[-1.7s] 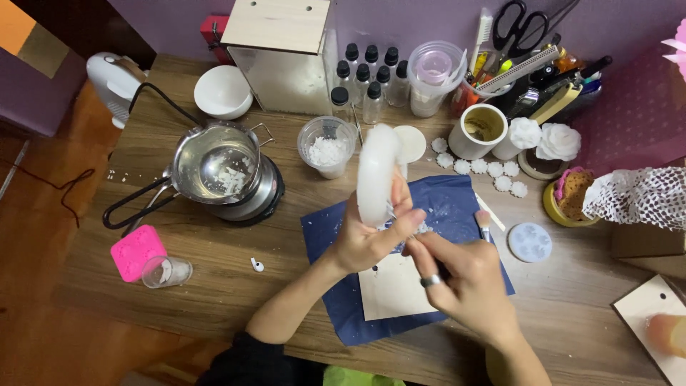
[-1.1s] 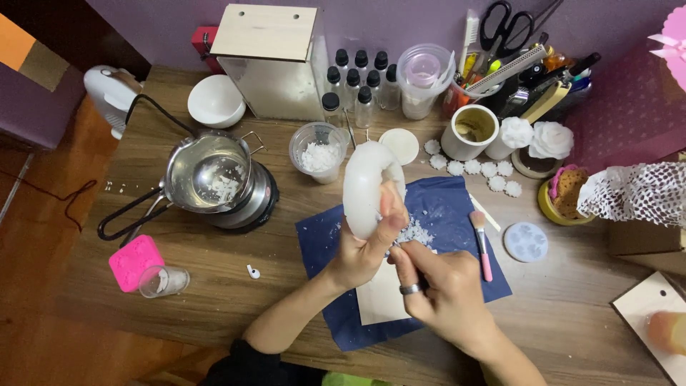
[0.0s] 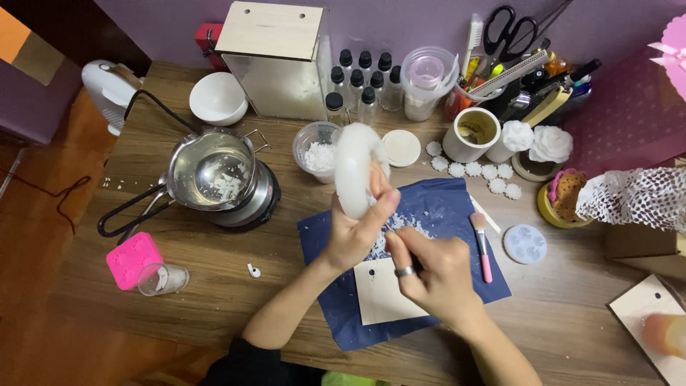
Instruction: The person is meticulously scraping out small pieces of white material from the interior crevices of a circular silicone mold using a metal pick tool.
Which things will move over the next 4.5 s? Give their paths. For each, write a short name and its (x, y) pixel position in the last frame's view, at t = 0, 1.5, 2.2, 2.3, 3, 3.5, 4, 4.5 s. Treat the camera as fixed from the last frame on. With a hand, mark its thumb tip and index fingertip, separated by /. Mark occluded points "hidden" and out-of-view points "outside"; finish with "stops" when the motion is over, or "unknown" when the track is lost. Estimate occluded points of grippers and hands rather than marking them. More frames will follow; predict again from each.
white ring-shaped silicone mold: (358, 169) (362, 175) (370, 176) (366, 174) (348, 161) (360, 177) (407, 202) (379, 194)
metal pick tool: (387, 228) (386, 218) (395, 225) (390, 220) (390, 214) (420, 222) (474, 209) (404, 274)
left hand: (394, 193)/(379, 195) (390, 181)/(384, 195) (406, 194)/(391, 205) (396, 190)/(387, 203) (402, 200)/(372, 190) (416, 216)/(402, 205) (431, 236)/(437, 221) (424, 257)/(410, 217)
right hand: (394, 239)/(394, 255) (388, 220)/(391, 251) (396, 229)/(396, 257) (392, 225)/(391, 255) (386, 222)/(387, 241) (427, 224)/(429, 225) (482, 223)/(474, 220) (412, 290)/(412, 296)

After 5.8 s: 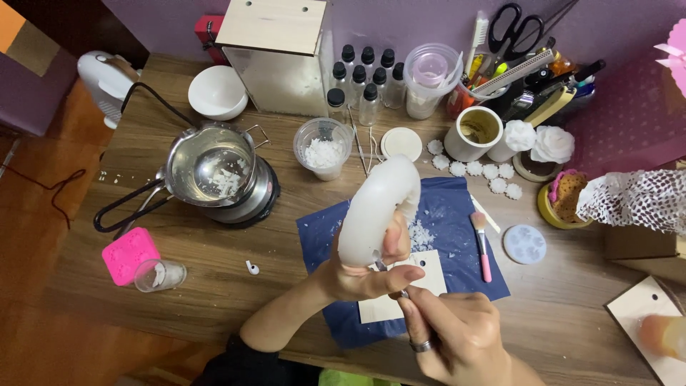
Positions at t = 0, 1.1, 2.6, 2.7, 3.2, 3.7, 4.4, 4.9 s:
white ring-shaped silicone mold: (378, 208) (380, 193) (373, 184) (373, 183) (371, 182) (375, 184) (356, 171) (373, 178)
metal pick tool: (402, 292) (398, 247) (396, 228) (395, 227) (395, 241) (400, 228) (382, 225) (396, 227)
left hand: (420, 272)/(391, 254) (403, 221)/(394, 225) (398, 194)/(394, 201) (395, 192)/(391, 201) (411, 207)/(393, 214) (402, 198)/(394, 206) (395, 188)/(377, 192) (403, 195)/(387, 212)
right hand: (408, 305)/(405, 296) (400, 256)/(406, 280) (394, 232)/(400, 267) (394, 229)/(398, 263) (400, 246)/(409, 280) (398, 232)/(398, 267) (383, 232)/(391, 264) (398, 237)/(403, 262)

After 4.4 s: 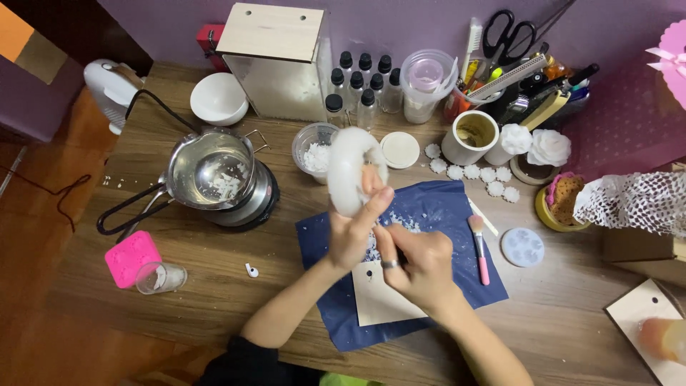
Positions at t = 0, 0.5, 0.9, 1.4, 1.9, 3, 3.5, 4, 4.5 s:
white ring-shaped silicone mold: (353, 170) (369, 177) (365, 175) (359, 178) (374, 186) (359, 172) (361, 172) (380, 192) (382, 188)
metal pick tool: (378, 223) (392, 226) (390, 218) (388, 221) (400, 239) hidden (422, 221) (431, 219) (438, 217)
left hand: (390, 187)/(373, 191) (399, 193)/(383, 210) (395, 190)/(394, 193) (389, 191)/(389, 191) (408, 207)/(386, 220) (388, 182)/(386, 191) (420, 221)/(390, 196) (409, 216)/(411, 208) (406, 210)/(413, 207)
right hand: (380, 230)/(388, 261) (394, 235)/(400, 259) (387, 220)/(388, 257) (386, 226)/(390, 260) (400, 246)/(413, 275) (388, 215)/(390, 247) (432, 223)/(433, 229) (445, 222)/(442, 222) (445, 223)/(451, 210)

